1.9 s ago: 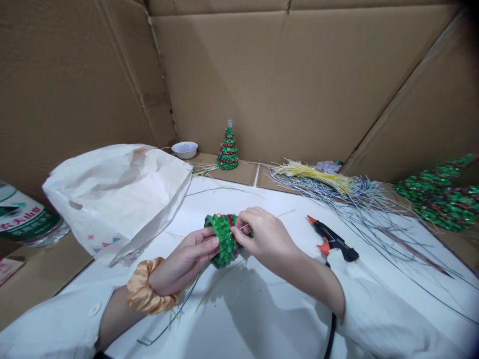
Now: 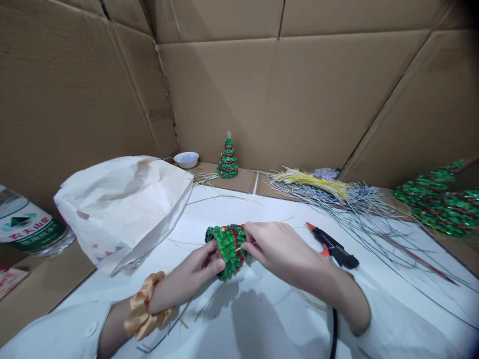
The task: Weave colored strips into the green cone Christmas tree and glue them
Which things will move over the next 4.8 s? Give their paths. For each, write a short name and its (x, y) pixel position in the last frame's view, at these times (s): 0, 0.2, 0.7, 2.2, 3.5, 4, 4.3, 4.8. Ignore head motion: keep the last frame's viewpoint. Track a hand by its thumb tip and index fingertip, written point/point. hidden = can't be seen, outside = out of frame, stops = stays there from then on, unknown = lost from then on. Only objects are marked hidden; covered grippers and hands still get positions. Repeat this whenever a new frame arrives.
green woven cone Christmas tree with trailing strips: (232, 245) (231, 246) (232, 247) (231, 247) (229, 245) (231, 240) (229, 238) (228, 236)
left hand: (226, 261)/(238, 245) (225, 262)/(235, 250) (225, 270)/(224, 270) (224, 258)/(231, 258) (227, 264)/(237, 245) (226, 265)/(233, 249) (221, 248)/(221, 259) (230, 250)/(219, 259)
right hand: (247, 244)/(251, 247) (243, 248)/(246, 251) (261, 245)/(252, 249) (245, 251)/(252, 257) (241, 249)/(242, 256) (238, 255)/(237, 262) (221, 274)/(234, 253) (224, 265)/(231, 250)

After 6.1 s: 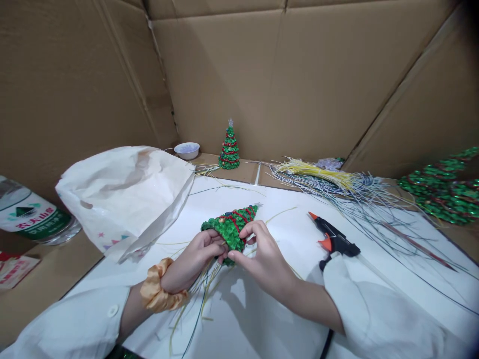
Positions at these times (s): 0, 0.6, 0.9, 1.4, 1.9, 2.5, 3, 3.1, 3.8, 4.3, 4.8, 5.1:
left hand: (230, 247)/(229, 247) (233, 242)/(232, 246) (232, 240)/(232, 246) (228, 242)/(231, 243) (225, 258)/(228, 246) (228, 240)/(227, 251) (233, 233)/(225, 242) (233, 234)/(224, 243) (233, 238)/(224, 244) (227, 244)/(216, 247) (231, 240)/(219, 246) (229, 241)/(213, 244)
right hand: (234, 251)/(241, 239) (237, 248)/(241, 237) (237, 246)/(240, 235) (235, 245)/(239, 229) (221, 277)/(218, 246) (241, 240)/(239, 237) (242, 238)/(238, 230) (242, 238)/(238, 230) (240, 245)/(238, 237) (238, 249)/(239, 240) (238, 246)/(238, 237) (237, 245)/(237, 236)

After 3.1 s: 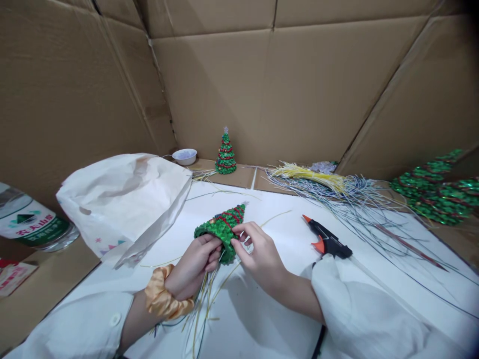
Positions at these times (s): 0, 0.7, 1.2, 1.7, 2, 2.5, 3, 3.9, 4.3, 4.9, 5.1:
left hand: (226, 238)/(218, 246) (227, 242)/(218, 247) (221, 248)/(210, 251) (225, 243)/(213, 249) (223, 244)/(207, 248) (225, 241)/(213, 246) (221, 244)/(206, 250) (210, 229)/(208, 246) (217, 236)/(205, 246) (220, 245)/(208, 247) (221, 244)/(209, 248)
right hand: (235, 241)/(232, 234) (234, 248)/(231, 240) (232, 252)/(232, 243) (231, 249)/(232, 240) (231, 248)/(230, 239) (231, 248)/(230, 240) (229, 250)/(230, 241) (221, 260)/(227, 217) stops

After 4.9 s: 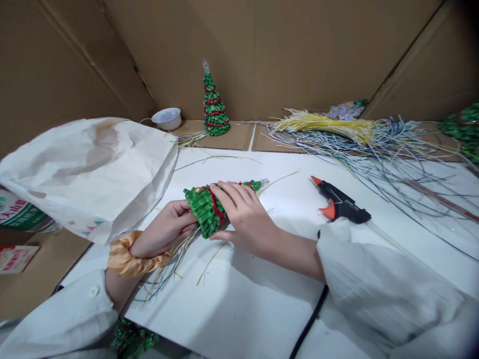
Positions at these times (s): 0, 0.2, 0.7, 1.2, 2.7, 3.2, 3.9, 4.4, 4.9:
green woven cone Christmas tree with trailing strips: (215, 205) (215, 206) (215, 209) (216, 213) (212, 220) (212, 221) (213, 218) stops
right hand: (212, 235)/(211, 188) (212, 235)/(211, 188) (210, 238)/(212, 188) (206, 248)/(211, 192) (202, 255)/(209, 198) (205, 257)/(208, 200) (206, 247)/(212, 199) (218, 242)/(218, 219) (218, 250)/(225, 231)

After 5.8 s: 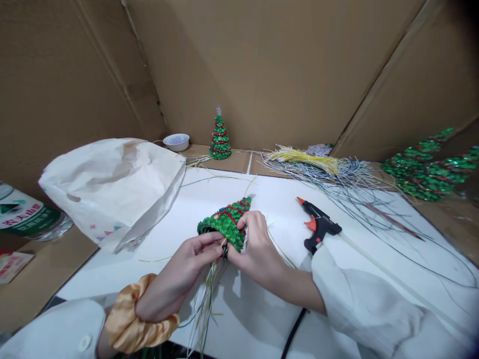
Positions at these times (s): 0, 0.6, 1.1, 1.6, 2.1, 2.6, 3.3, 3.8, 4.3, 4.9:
green woven cone Christmas tree with trailing strips: (228, 221) (226, 225) (226, 222) (227, 221) (233, 221) (233, 220) (232, 224) (237, 218) (241, 206) (243, 209)
left hand: (230, 246)/(234, 240) (232, 269)/(221, 278) (231, 267)/(221, 275) (227, 267)/(211, 276) (223, 235)/(242, 227) (232, 242)/(243, 233) (233, 239)/(242, 232) (236, 222)/(239, 214) (230, 211)/(230, 201) (234, 222)/(231, 213)
right hand: (234, 242)/(238, 231) (234, 246)/(235, 236) (229, 244)/(228, 235) (231, 249)/(224, 250) (226, 253)/(225, 253) (226, 256)/(223, 253) (209, 290)/(215, 251) (213, 274)/(226, 232) (229, 241)/(232, 222) (239, 245)/(237, 225)

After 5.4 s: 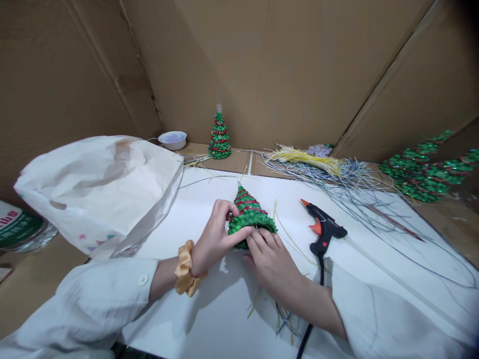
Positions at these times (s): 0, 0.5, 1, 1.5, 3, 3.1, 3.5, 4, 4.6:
green woven cone Christmas tree with trailing strips: (249, 213) (246, 210) (227, 202) (227, 201) (222, 200) (222, 201) (224, 201) (226, 202) (226, 207)
black and orange hot glue gun: (325, 223) (325, 223) (325, 223) (331, 213) (261, 209) (255, 212) (248, 223) (241, 228) (226, 248)
left hand: (247, 226)/(238, 219) (237, 216)/(231, 215) (210, 191)/(211, 200) (208, 192)/(212, 202) (204, 195)/(208, 205) (204, 196)/(209, 204) (203, 195)/(210, 203) (205, 199)/(213, 203) (202, 209)/(212, 214)
right hand: (247, 250)/(243, 233) (244, 255)/(240, 233) (320, 243)/(313, 241) (327, 240)/(321, 241) (253, 235)/(256, 236) (252, 238)/(258, 243) (254, 241)/(256, 246) (248, 246)/(246, 241) (233, 263)/(239, 249)

